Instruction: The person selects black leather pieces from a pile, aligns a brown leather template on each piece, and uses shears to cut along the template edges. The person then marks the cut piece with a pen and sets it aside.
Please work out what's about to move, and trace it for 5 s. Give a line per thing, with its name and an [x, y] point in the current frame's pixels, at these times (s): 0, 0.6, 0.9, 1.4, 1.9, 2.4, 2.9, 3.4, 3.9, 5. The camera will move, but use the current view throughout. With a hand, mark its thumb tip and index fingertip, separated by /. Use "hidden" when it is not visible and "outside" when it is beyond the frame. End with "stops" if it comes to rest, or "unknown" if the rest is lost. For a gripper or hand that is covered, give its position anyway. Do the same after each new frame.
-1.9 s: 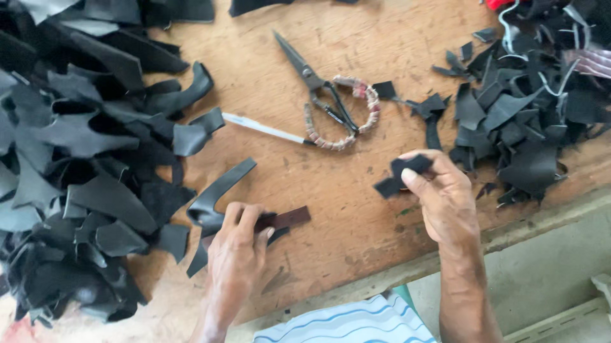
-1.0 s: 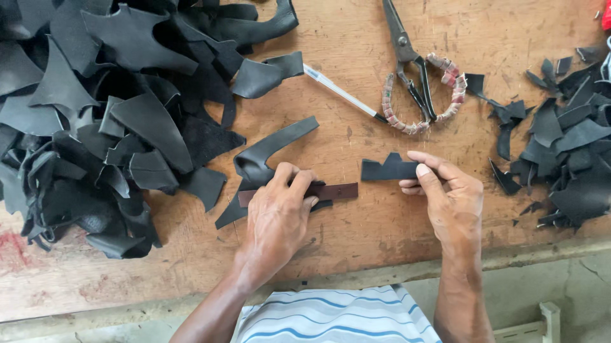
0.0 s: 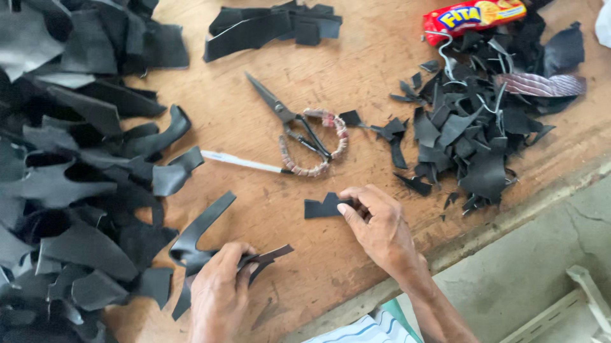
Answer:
brown leather template strip: [243, 264] [296, 242] [312, 234] [314, 232] [314, 232] [313, 233] [277, 252] [238, 271] [232, 271] [229, 271]
large forked black leather piece: [191, 251] [252, 216] [267, 207] [268, 207] [271, 206] [269, 207] [229, 236] [182, 261] stops
rounded black leather scrap: hidden hidden hidden [497, 142] [418, 160] [388, 166] stops
angular black leather scrap: hidden hidden hidden hidden [508, 142] [498, 144] [413, 185] [293, 241] [273, 248] [280, 242]
left hand: [251, 266]/[249, 253] [300, 250]/[303, 234] [315, 239]/[318, 222] [319, 239]/[320, 224] [321, 238]/[320, 221] [321, 239]/[320, 225] [285, 257]/[282, 245] [241, 276]/[236, 263] [248, 272]/[238, 251] [246, 273]/[239, 257]
right hand: [342, 208]/[345, 195] [458, 165]/[499, 135] [415, 167]/[433, 138] [497, 144]/[510, 128] [430, 167]/[428, 149] [493, 151]/[529, 132] [431, 186]/[435, 173] [297, 232]/[291, 222] [284, 229]/[271, 207] [296, 267]/[279, 224]

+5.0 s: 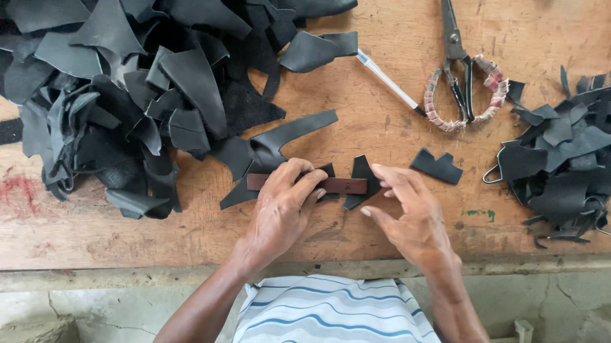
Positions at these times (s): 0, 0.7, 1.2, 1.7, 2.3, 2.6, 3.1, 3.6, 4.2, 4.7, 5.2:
angular black leather scrap: [364, 181] [347, 181] [347, 181] [348, 181] [349, 183] [349, 183] [346, 185] [339, 182] stops
left hand: [323, 193]/[324, 175] [322, 194]/[325, 176] [313, 204]/[328, 176] [309, 211]/[333, 169] [313, 211]/[330, 168] [304, 221]/[328, 177] [319, 229]/[326, 186] [332, 228]/[325, 187] [317, 222]/[313, 185] [297, 216]/[301, 178] [308, 225]/[324, 187]
right hand: [365, 212]/[375, 163] [345, 223]/[355, 157] [340, 224]/[352, 157] [337, 222]/[357, 156] [338, 220]/[361, 156] [337, 223]/[360, 154] [347, 210]/[352, 161] [350, 194]/[345, 173] [349, 195]/[344, 173] [347, 197]/[345, 176] [349, 205]/[346, 173]

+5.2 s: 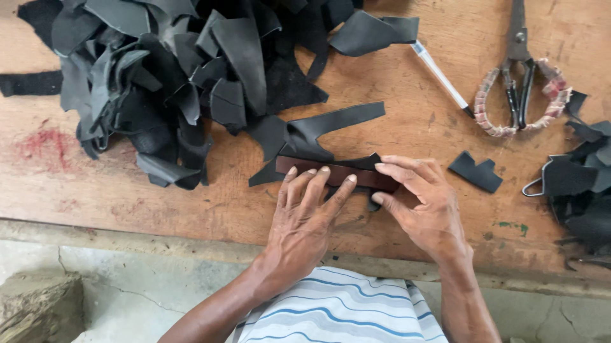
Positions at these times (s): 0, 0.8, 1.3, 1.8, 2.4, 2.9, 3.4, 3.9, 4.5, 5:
brown leather template strip: [336, 174] [334, 175] [331, 166] [324, 163] [322, 162] [321, 164] [345, 170] [336, 175] stops
large forked black leather piece: [305, 141] [303, 142] [317, 138] [322, 123] [317, 120] [315, 122] [328, 136] [308, 140] [305, 143] [305, 144]
angular black leather scrap: [374, 179] [379, 178] hidden hidden [350, 197] [350, 197] [350, 197] [382, 181] [379, 184] [378, 185]
left hand: [331, 216]/[354, 179] [330, 218]/[352, 182] [347, 214]/[355, 181] [356, 224]/[364, 188] [355, 220]/[367, 179] [354, 221]/[365, 181] [350, 220]/[359, 174] [308, 217]/[317, 163] [332, 219]/[347, 185] [325, 219]/[348, 186]
right hand: [376, 201]/[379, 167] [384, 194]/[392, 175] [351, 182]/[328, 167] [318, 152]/[283, 137] [307, 153]/[290, 134] [305, 154]/[289, 135] [346, 135]/[331, 132] [409, 188]/[412, 172] [394, 194]/[405, 173] [389, 196]/[399, 175]

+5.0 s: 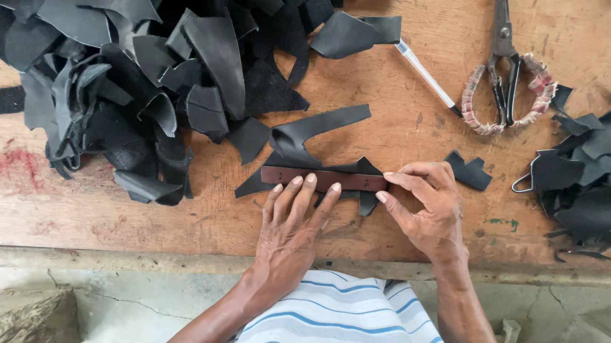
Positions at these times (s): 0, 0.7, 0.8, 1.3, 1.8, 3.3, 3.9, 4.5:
left hand: [316, 222]/[338, 189] [323, 223]/[338, 185] [323, 220]/[339, 183] [319, 223]/[345, 183] [326, 219]/[346, 185] [331, 227]/[345, 184] [326, 224]/[348, 184] [314, 230]/[359, 185]
right hand: [379, 196]/[388, 175] [381, 191]/[391, 170] [381, 191]/[390, 170] [370, 222]/[409, 177] [361, 221]/[399, 175] [355, 219]/[378, 166] [352, 219]/[378, 168] [366, 230]/[374, 166]

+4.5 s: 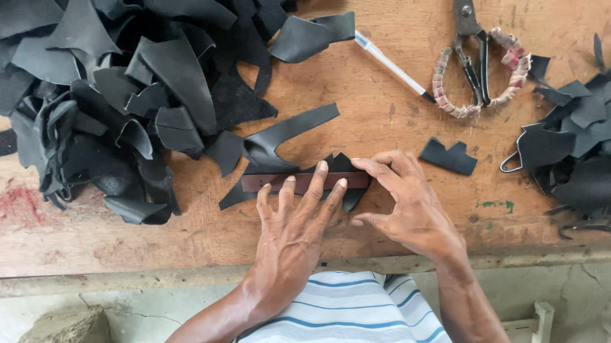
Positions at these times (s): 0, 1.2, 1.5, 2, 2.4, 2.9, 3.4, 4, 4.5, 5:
large forked black leather piece: [265, 152] [264, 153] [264, 154] [263, 153] [262, 154] [262, 154] [264, 154] [261, 153] [267, 152] [282, 145]
left hand: [306, 232]/[343, 183] [296, 236]/[333, 181] [298, 236]/[337, 182] [298, 233]/[341, 185] [300, 234]/[341, 187] [298, 233]/[341, 188] [298, 235]/[341, 188] [297, 236]/[340, 187] [313, 232]/[340, 188] [331, 225]/[345, 175]
right hand: [357, 226]/[356, 162] [349, 221]/[353, 160] [350, 221]/[353, 161] [383, 209]/[402, 155] [366, 200]/[377, 175] [363, 198]/[375, 174] [361, 199]/[372, 175] [440, 186]/[457, 164] [363, 200]/[335, 176] [355, 182]/[323, 163]

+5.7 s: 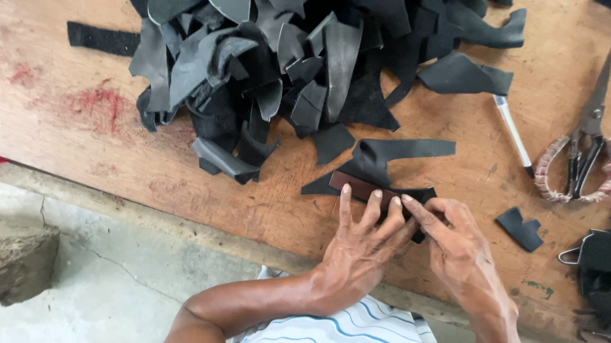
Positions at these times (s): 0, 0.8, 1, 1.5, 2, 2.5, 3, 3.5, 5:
brown leather template strip: [380, 195] [375, 199] [374, 198] [372, 198] [378, 196] [376, 197] [379, 201] [375, 202] [361, 186]
large forked black leather piece: [370, 162] [368, 163] [368, 164] [367, 164] [368, 162] [364, 161] [355, 161] [351, 161] [365, 154]
white ballpoint pen: [514, 134] [514, 134] [514, 134] [514, 134] [514, 134] [514, 134] [514, 134] [514, 134] [443, 184]
left hand: [383, 254]/[418, 217] [321, 193]/[337, 173] [325, 192]/[337, 174] [313, 193]/[333, 177] [362, 244]/[386, 204] [348, 239]/[393, 203] [366, 251]/[421, 216] [355, 253]/[414, 220] [386, 254]/[414, 224]
right hand: [435, 231]/[407, 197] [422, 226]/[406, 201] [423, 228]/[405, 202] [423, 227]/[404, 201] [428, 226]/[406, 198] [417, 220]/[405, 198] [451, 206]/[441, 194] [441, 210]/[439, 184] [394, 193]/[395, 187]

